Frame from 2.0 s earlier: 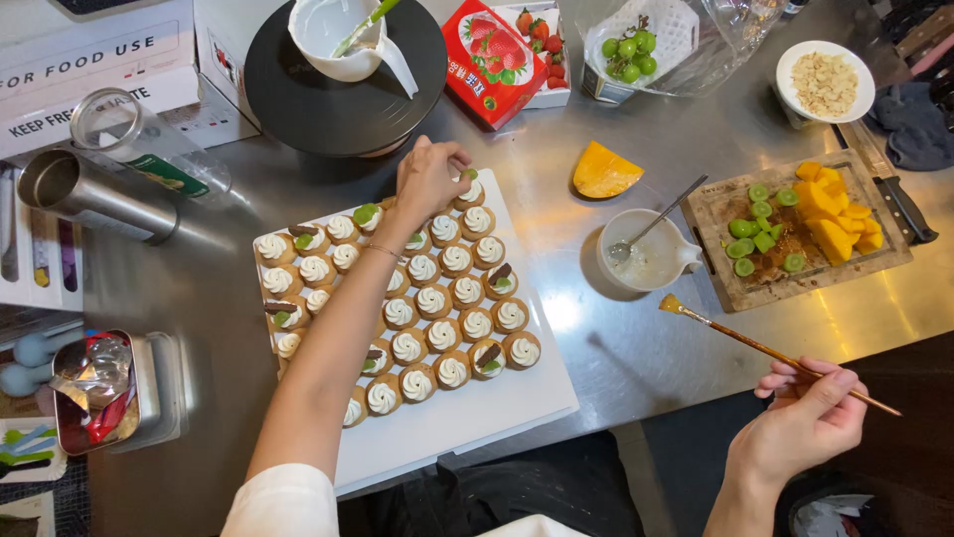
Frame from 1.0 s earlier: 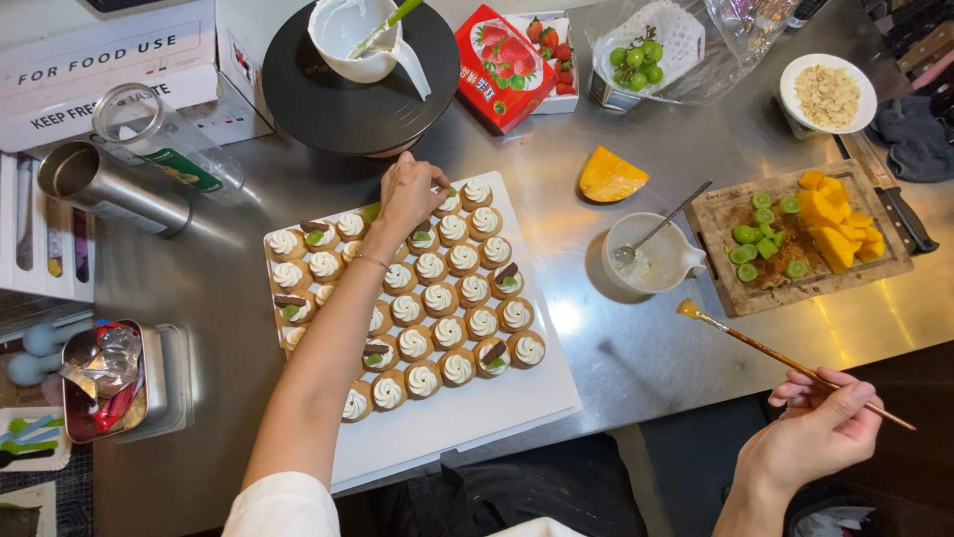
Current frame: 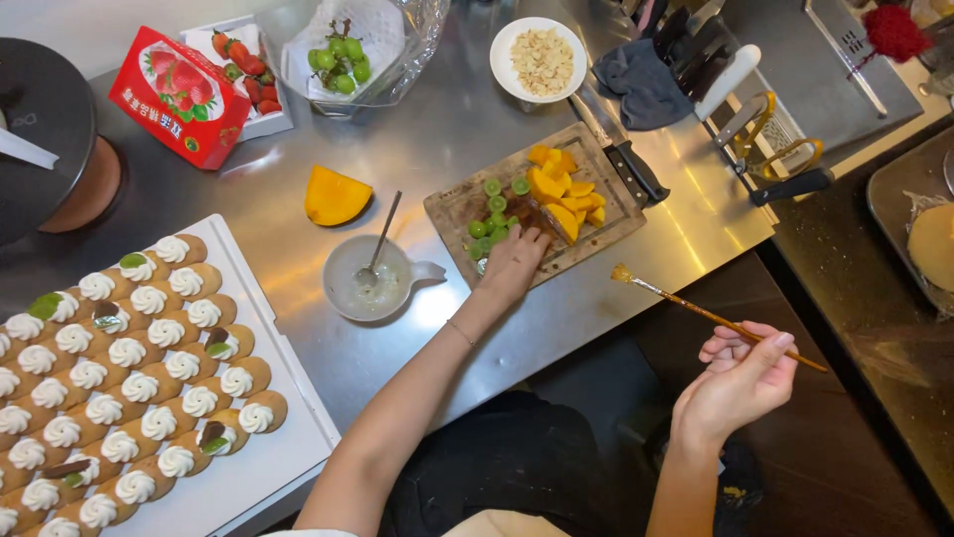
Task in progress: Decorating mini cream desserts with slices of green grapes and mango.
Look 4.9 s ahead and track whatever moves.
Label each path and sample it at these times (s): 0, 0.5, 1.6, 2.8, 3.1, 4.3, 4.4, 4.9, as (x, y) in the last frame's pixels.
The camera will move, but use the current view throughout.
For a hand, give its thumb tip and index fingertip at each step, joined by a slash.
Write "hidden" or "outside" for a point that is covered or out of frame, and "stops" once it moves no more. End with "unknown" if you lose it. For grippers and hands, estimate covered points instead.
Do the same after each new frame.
wooden-handled glazing brush: (718, 319) (668, 273) (373, 350) (414, 296) (563, 261) (584, 261) (543, 278) (215, 449)
green grape slice: hidden hidden (184, 312) (145, 288) (135, 283) stops
green grape slice: hidden hidden hidden hidden hidden (470, 267) (424, 287) (172, 441)
left hand: (534, 259)/(543, 241) (529, 248)/(524, 234) (177, 329)/(174, 309) (134, 266)/(114, 242) (466, 232)/(466, 222) (450, 278)/(456, 256) (401, 305)/(408, 281) (124, 474)/(144, 444)
right hand: (791, 338)/(749, 331) (723, 277)/(694, 274) (394, 354)/(396, 349) (418, 290)/(419, 291) (602, 257)/(577, 262) (640, 256)/(617, 257) (589, 269)/(567, 272) (224, 456)/(250, 435)

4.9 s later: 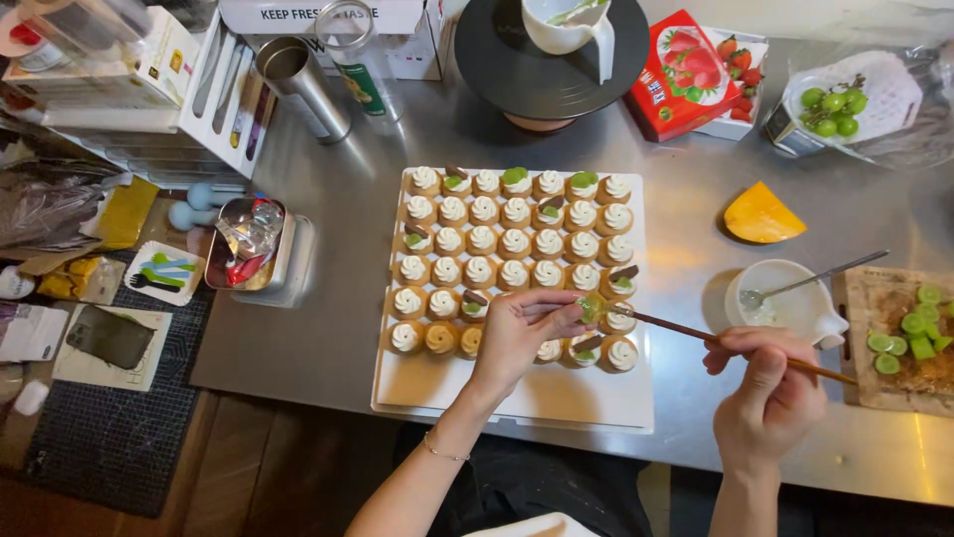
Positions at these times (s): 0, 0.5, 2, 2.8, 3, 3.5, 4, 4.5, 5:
wooden-handled glazing brush: (718, 340) (738, 373) outside outside (880, 321) (811, 359) (814, 390) (828, 329) outside
green grape slice: (589, 309) (484, 193) (479, 203) stops
green grape slice: hidden hidden hidden (790, 301) (693, 291) (477, 201) (475, 200) stops
left hand: (574, 312)/(582, 299) (488, 198)/(484, 188) (865, 332)/(888, 322) (773, 305)/(771, 286) (681, 297)/(683, 281) (474, 204)/(469, 195) (472, 205)/(470, 193) (503, 171)/(513, 161) (932, 289)/(929, 280)
right hand: (771, 352)/(739, 346) (791, 391)/(753, 391) outside outside (941, 321)/(891, 322) (876, 383)/(827, 380) (878, 418)/(829, 408) (868, 331)/(841, 333) outside

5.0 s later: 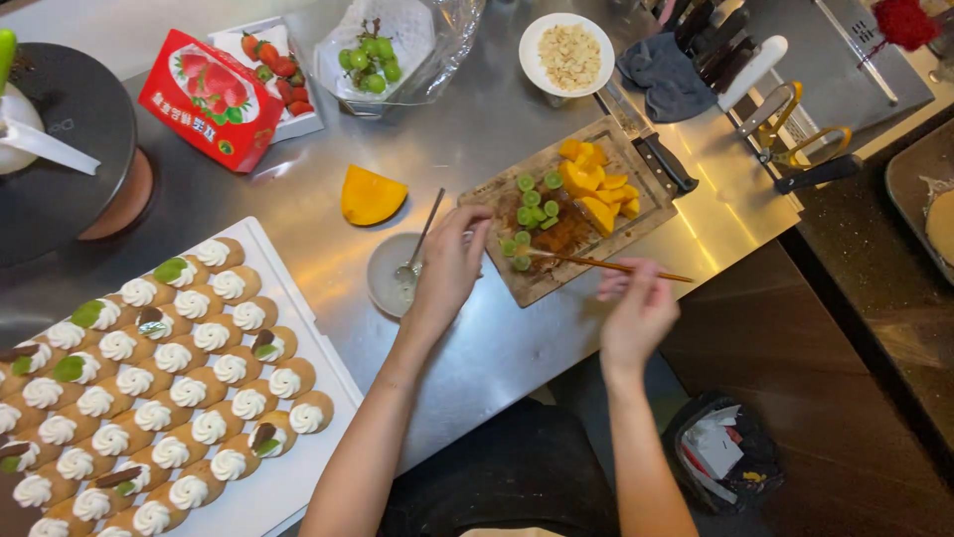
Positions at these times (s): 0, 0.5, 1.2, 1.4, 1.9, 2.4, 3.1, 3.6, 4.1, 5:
wooden-handled glazing brush: (599, 264) (713, 274) (694, 260) (679, 265) (544, 302) (381, 414) (438, 453) (618, 421) (733, 362) (378, 397)
green grape slice: hidden hidden (515, 250) (515, 253) (434, 321) (167, 441) (128, 381) (123, 393) stops
left hand: (488, 224)/(488, 213) (531, 227)/(522, 214) (497, 259)/(496, 248) (512, 264)/(501, 252) (421, 333)/(423, 314) (162, 452)/(161, 429) (138, 376)/(130, 370) (184, 364)/(190, 340) (503, 213)/(506, 201) (264, 411)/(269, 383)
right hand: (651, 264)/(621, 265) (776, 281)/(744, 279) (748, 262)/(718, 262) (734, 266)/(704, 264) (581, 289)/(564, 296) (405, 412)/(405, 406) (471, 465)/(460, 452) (678, 456)/(641, 436) (798, 383)/(761, 371) (405, 403)/(403, 376)

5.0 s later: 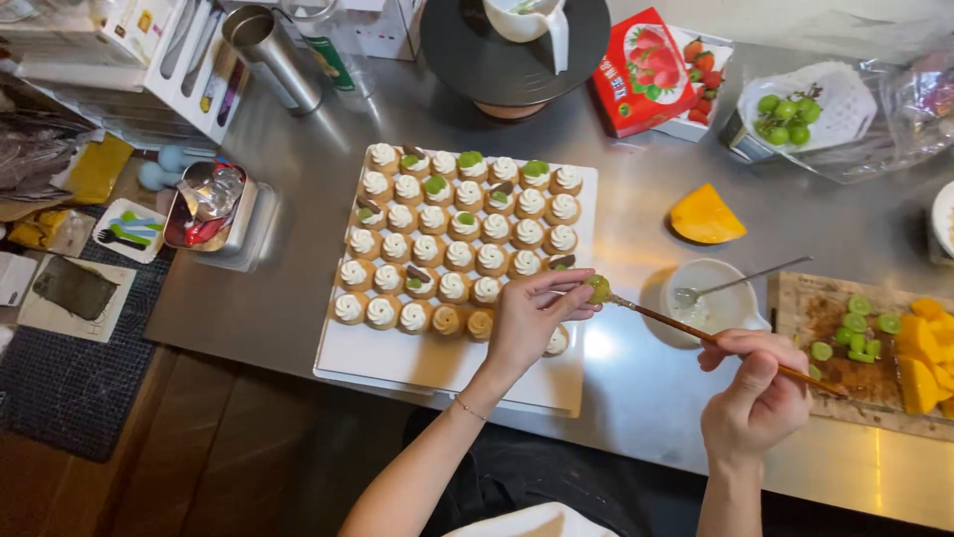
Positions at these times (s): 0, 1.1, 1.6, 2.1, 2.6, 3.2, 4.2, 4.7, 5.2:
wooden-handled glazing brush: (718, 343) (684, 372) (858, 477) outside outside outside (722, 403) (732, 433) (736, 434)
green grape slice: (596, 288) (473, 227) stops
green grape slice: hidden hidden hidden hidden hidden (863, 340) (536, 228) (538, 222) (546, 189)
left hand: (587, 293)/(594, 277) (466, 228)/(466, 218) (535, 199)/(535, 181) (857, 336)/(853, 320) (843, 345)/(847, 327) (836, 342)/(846, 320) (540, 233)/(544, 222) (547, 229)/(549, 219) (545, 192)/(544, 184)
right hand: (765, 361)/(741, 344) (724, 393)/(700, 385) (916, 536)/(874, 504) outside outside outside (768, 432)/(736, 419) (782, 468)/(748, 450) (791, 472)/(754, 454)

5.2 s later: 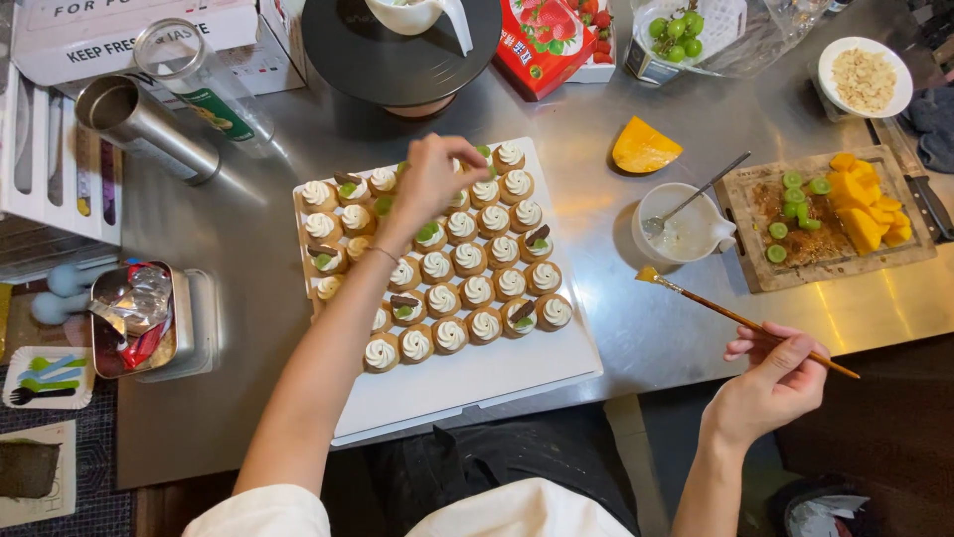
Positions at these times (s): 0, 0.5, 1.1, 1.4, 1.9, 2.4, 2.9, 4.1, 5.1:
wooden-handled glazing brush: (748, 324) (750, 321) (935, 350) outside outside (853, 252) (730, 267) (741, 240) outside
green grape slice: (489, 169) (488, 208) (514, 216) stops
green grape slice: (775, 254) (775, 254) (775, 254) (775, 254) (804, 240) (709, 246) (586, 269) (510, 222) (510, 222)
left hand: (486, 172)/(481, 164) (488, 209)/(485, 200) (706, 200)/(705, 178) (771, 244)/(777, 224) (796, 263)/(798, 250) (692, 250)/(692, 232) (575, 278)/(575, 255) (532, 202)/(523, 184) (774, 231)/(778, 223)
right hand: (808, 336)/(768, 334) (811, 334)/(770, 332) outside outside outside (933, 249)/(887, 249) (780, 267)/(748, 263) (783, 238)/(760, 242) outside

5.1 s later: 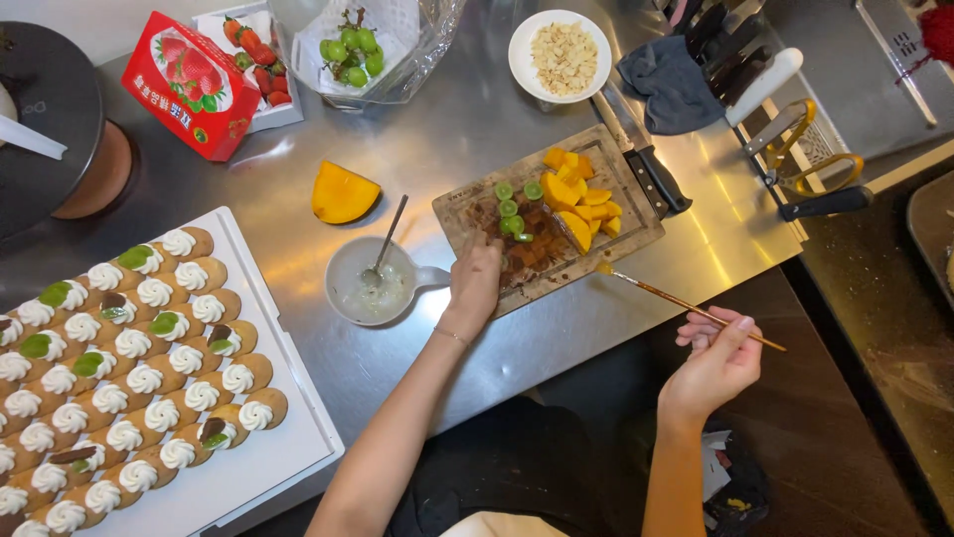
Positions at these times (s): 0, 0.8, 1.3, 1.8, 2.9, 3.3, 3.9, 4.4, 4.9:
wooden-handled glazing brush: (690, 307) (650, 285) (409, 370) (256, 469) (338, 477) (570, 455) (643, 391) (317, 466) (263, 449)
green grape slice: hidden (515, 235) (306, 359) (77, 515) outside outside outside outside hidden
green grape slice: hidden hidden (483, 294) (483, 294) (483, 294) (483, 294) (502, 277) (263, 397) outside
left hand: (492, 258)/(496, 248) (506, 237)/(503, 228) (282, 370)/(295, 344) (60, 531)/(81, 495) outside (353, 363)/(358, 343) (509, 292)/(496, 274) (251, 433)/(242, 395) outside
right hand: (750, 320)/(715, 312) (713, 301)/(684, 291) (441, 372)/(437, 364) (267, 478)/(283, 463) (368, 506)/(365, 484) (624, 503)/(601, 475) (703, 429)/(675, 405) (330, 491)/(348, 454) (288, 470)/(291, 457)

